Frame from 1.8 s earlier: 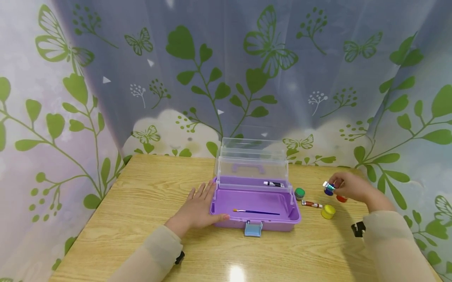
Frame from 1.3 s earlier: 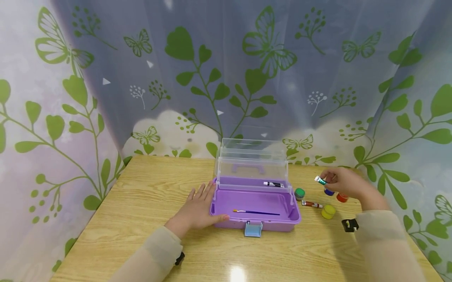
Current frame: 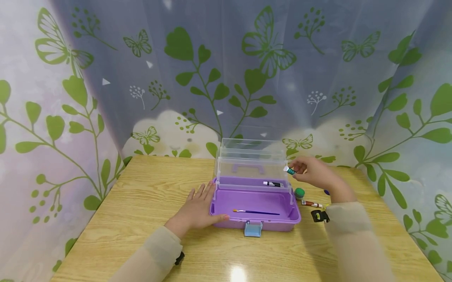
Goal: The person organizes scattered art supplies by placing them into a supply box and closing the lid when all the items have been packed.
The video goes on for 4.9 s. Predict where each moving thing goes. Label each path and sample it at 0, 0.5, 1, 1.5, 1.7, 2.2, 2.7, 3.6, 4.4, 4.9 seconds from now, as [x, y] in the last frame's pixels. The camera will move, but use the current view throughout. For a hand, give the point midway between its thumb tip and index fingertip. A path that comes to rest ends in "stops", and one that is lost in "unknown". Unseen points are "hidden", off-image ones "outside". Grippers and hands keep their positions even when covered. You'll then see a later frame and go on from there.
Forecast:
green paint tube: [290, 170] [274, 167] [260, 172] [253, 178] [251, 179] [248, 181] [249, 182] stops
right hand: [288, 171] [273, 169] [259, 172] [253, 178] [252, 179] [249, 181] [250, 180] [260, 175] [280, 180] [292, 185]

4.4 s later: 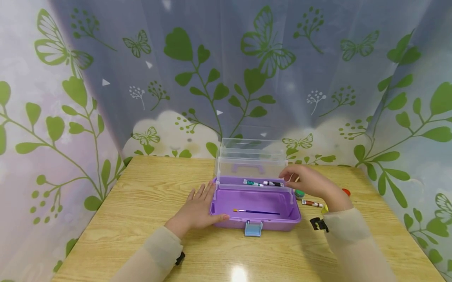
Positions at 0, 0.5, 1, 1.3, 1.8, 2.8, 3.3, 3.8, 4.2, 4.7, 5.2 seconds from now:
red-brown paint tube: [312, 204] [312, 204] [312, 204] [312, 204] [308, 202] [308, 202] [309, 201] [310, 195] [309, 189] [304, 181] [295, 174]
right hand: [280, 179] [292, 185] [300, 190] [303, 193] [305, 197] [304, 201] [305, 201] [307, 195] [305, 188] [300, 182] [291, 175]

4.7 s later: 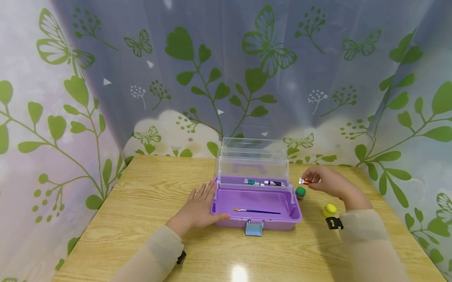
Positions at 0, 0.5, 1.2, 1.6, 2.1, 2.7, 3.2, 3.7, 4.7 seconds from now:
red-brown paint tube: [305, 181] [295, 174] [273, 167] [257, 166] [239, 170] [233, 179] [229, 182] [230, 181] [234, 182]
right hand: [301, 182] [292, 174] [271, 168] [256, 167] [238, 171] [234, 178] [232, 179] [232, 178] [250, 175]

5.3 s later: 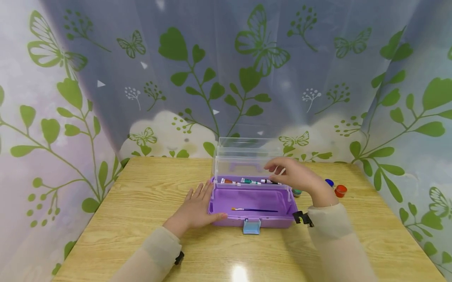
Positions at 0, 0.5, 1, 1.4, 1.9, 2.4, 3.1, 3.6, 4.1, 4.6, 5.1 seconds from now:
yellow paint pot: [326, 207] [326, 207] [326, 207] [326, 207] [326, 207] [326, 207] [325, 207] [325, 207] [323, 201] [321, 189] [317, 177]
right hand: [265, 172] [287, 175] [306, 185] [316, 193] [323, 197] [322, 200] [319, 204] [317, 205] [315, 198] [313, 189] [309, 177]

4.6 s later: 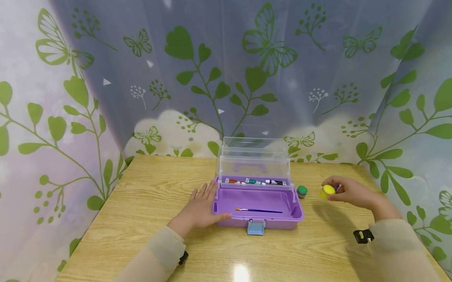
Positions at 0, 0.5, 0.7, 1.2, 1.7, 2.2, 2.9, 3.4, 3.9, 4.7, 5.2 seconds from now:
yellow paint pot: [328, 191] [323, 178] [320, 173] [308, 160] [294, 151] [284, 147] [276, 152] stops
right hand: [319, 190] [314, 178] [311, 172] [301, 160] [288, 151] [278, 148] [271, 151] [272, 153] [276, 150] [288, 157] [294, 168]

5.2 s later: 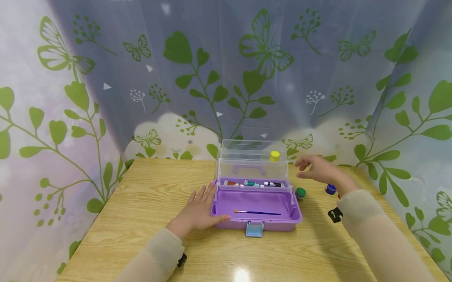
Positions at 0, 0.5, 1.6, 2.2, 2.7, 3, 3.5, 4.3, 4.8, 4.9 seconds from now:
green paint pot: [300, 193] [300, 193] [300, 193] [300, 193] [303, 185] [305, 175] [302, 159] [279, 146] [266, 150] [264, 150]
right hand: [292, 169] [296, 181] [295, 192] [294, 192] [297, 184] [298, 174] [296, 158] [275, 147] [262, 150] [261, 150]

